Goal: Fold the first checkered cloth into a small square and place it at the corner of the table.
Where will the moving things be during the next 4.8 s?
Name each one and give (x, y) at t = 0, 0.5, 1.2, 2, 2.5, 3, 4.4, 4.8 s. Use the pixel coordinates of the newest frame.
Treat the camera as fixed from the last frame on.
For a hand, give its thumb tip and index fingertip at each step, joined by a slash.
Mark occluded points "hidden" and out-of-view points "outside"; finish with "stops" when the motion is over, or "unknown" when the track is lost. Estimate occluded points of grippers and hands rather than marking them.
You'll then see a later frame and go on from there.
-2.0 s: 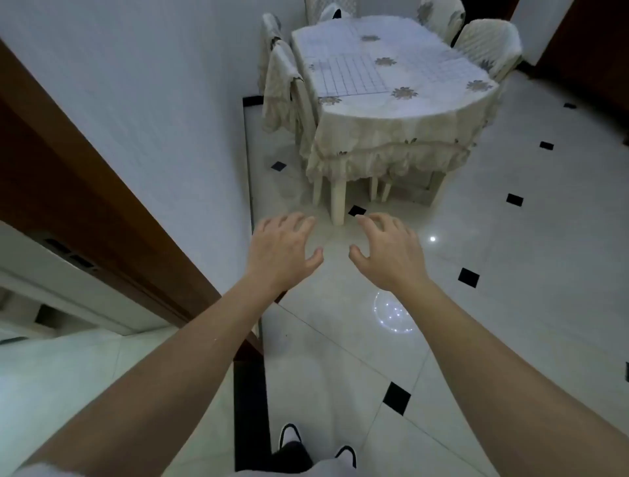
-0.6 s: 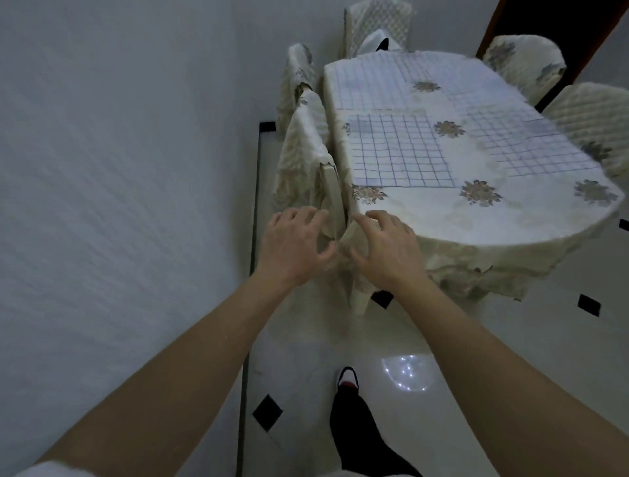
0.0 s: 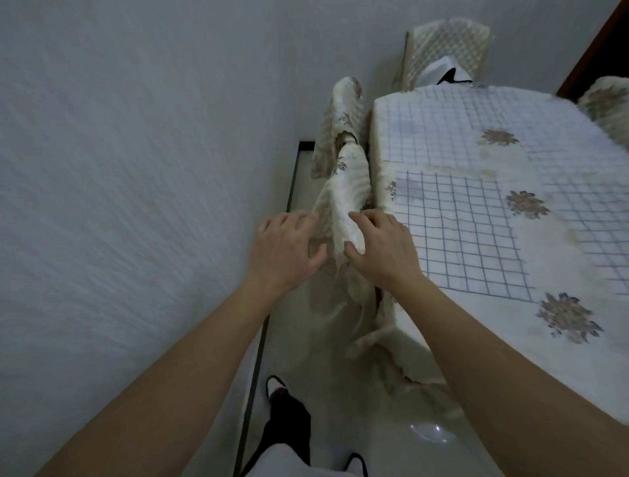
white cloth with black checkered grid: (457, 231) (457, 231) (457, 231) (457, 231) (457, 231) (457, 231) (448, 228) (455, 249)
left hand: (322, 246)/(311, 221) (319, 144)/(317, 130) (408, 149)/(422, 140) (396, 191)/(417, 195) (390, 200)/(413, 207) (390, 199)/(403, 206) (431, 165)/(435, 176) (473, 184)/(479, 189)
right hand: (348, 245)/(354, 218) (333, 156)/(342, 140) (418, 162)/(436, 155) (397, 224)/(419, 231) (388, 226)/(417, 229) (384, 237)/(406, 237) (443, 225)/(449, 234) (497, 252)/(501, 257)

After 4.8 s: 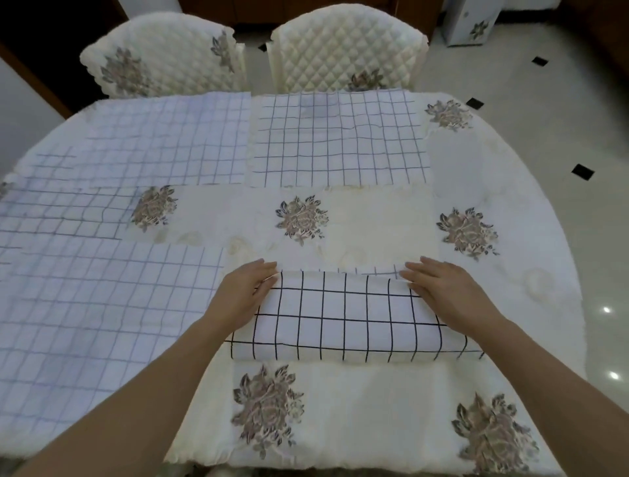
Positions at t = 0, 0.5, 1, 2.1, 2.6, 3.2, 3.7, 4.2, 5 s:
white cloth with black checkered grid: (351, 315) (350, 313) (352, 310) (348, 311) (344, 310) (344, 311) (346, 314) (343, 328) (346, 324)
left hand: (272, 280)/(277, 271) (272, 280)/(270, 262) (308, 326)/(300, 292) (283, 336)/(271, 300) (289, 312)/(281, 278) (280, 313)/(270, 278) (376, 315)/(386, 285) (448, 310)/(468, 306) (456, 308)/(467, 302)
right hand: (413, 285)/(406, 277) (407, 270)/(410, 251) (409, 310)/(420, 279) (409, 320)/(422, 285) (394, 303)/(406, 269) (413, 302)/(426, 267) (486, 317)/(499, 297) (470, 337)/(484, 334) (462, 320)/(470, 324)

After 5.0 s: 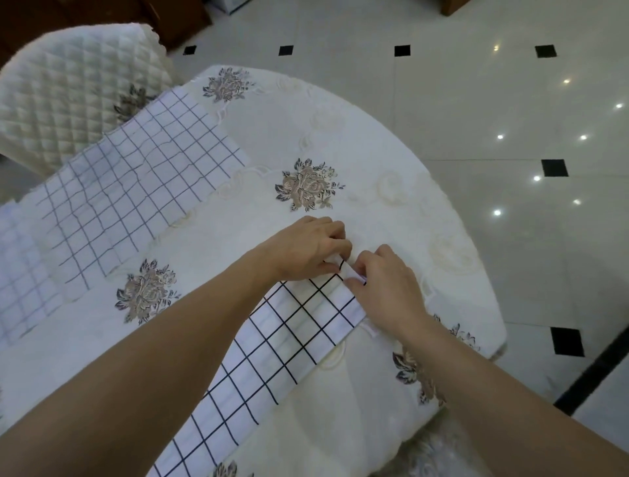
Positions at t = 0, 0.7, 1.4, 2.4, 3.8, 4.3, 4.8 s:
white cloth with black checkered grid: (265, 356) (286, 349) (240, 388) (241, 404) (246, 392) stops
left hand: (337, 268)/(341, 255) (332, 234)/(332, 229) (213, 398)/(228, 383) (182, 443)/(203, 410) (269, 401)/(216, 376) (248, 392)/(204, 365) (243, 389)/(201, 361)
right hand: (347, 276)/(356, 274) (354, 242)/(348, 247) (258, 437)/(251, 406) outside/(217, 460) (254, 388)/(251, 327) (250, 373)/(255, 314) (243, 373)/(251, 307)

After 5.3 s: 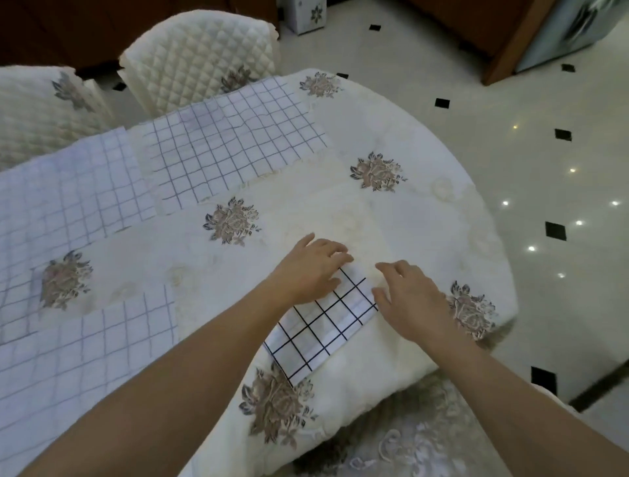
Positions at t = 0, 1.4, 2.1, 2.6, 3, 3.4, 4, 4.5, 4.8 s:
white cloth with black checkered grid: (316, 320) (347, 286) (335, 298) (331, 296) (325, 303) stops
left hand: (341, 278)/(352, 254) (364, 236)/(367, 235) (343, 255)/(352, 254) (326, 333)/(333, 306) (322, 334)/(325, 314) (298, 358)/(303, 331) (292, 355)/(296, 331) (334, 297)/(344, 273) (333, 300)/(340, 268)
right hand: (376, 290)/(380, 267) (379, 254)/(390, 240) (374, 281)/(378, 260) (364, 286)/(355, 273) (345, 327)/(336, 305) (338, 338)/(328, 318) (329, 356)/(320, 330) (326, 355)/(320, 332) (310, 318)/(336, 279)

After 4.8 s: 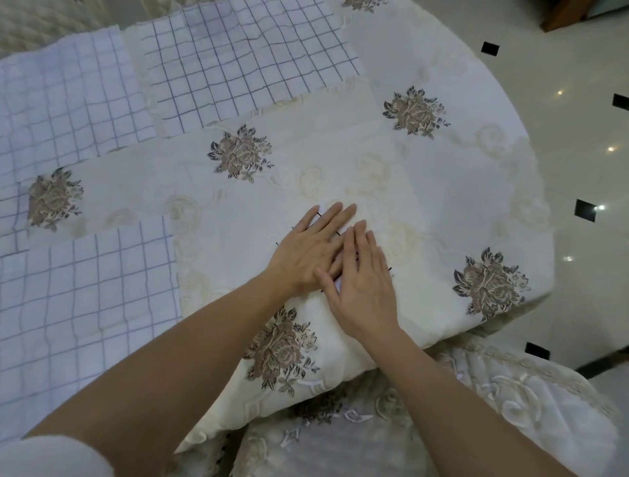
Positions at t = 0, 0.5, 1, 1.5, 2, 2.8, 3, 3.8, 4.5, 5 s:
white cloth with black checkered grid: (337, 260) (336, 267) (333, 263) (334, 263) (331, 267) (336, 264) (336, 261) (343, 251) (399, 257) (445, 266)
left hand: (348, 253)/(359, 219) (328, 245)/(331, 208) (330, 246)/(330, 205) (299, 226)/(260, 194) (327, 260)/(293, 238) (307, 285)/(304, 292) (313, 279)/(309, 288) (321, 264)/(305, 265) (373, 273)/(385, 272) (403, 250)/(409, 274)
right hand: (321, 269)/(354, 230) (328, 294)/(366, 249) (333, 292)/(362, 247) (356, 240)/(359, 207) (333, 259)/(319, 223) (359, 229)/(360, 224) (353, 231)/(364, 230) (362, 226)/(359, 227) (426, 237)/(426, 250) (486, 238)/(479, 260)

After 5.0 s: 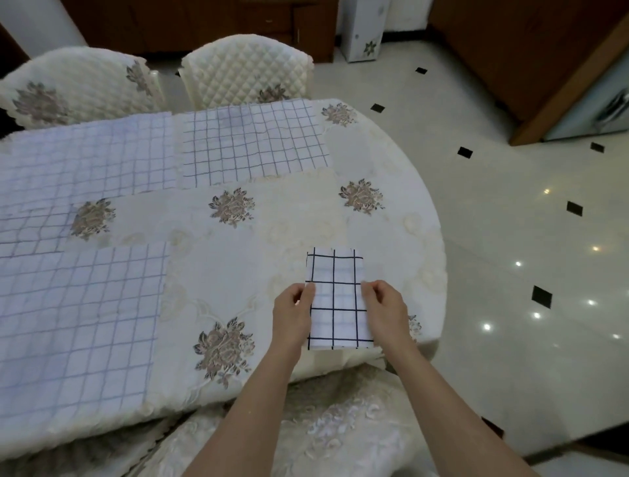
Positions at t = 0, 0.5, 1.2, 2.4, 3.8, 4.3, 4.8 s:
white cloth with black checkered grid: (337, 298) (340, 298) (501, 286) (492, 155) (398, 280) (379, 298) (381, 300)
left hand: (310, 283)/(315, 301) (311, 283)/(317, 306) (474, 268)/(482, 285) (471, 150)/(484, 159) (396, 303)/(403, 298) (377, 323)/(384, 325) (386, 308)/(365, 317)
right hand: (365, 283)/(361, 298) (372, 283)/(366, 296) (537, 281)/(526, 292) (513, 145)/(511, 156) (380, 257)/(387, 258) (357, 276)/(361, 276) (363, 272)/(360, 276)

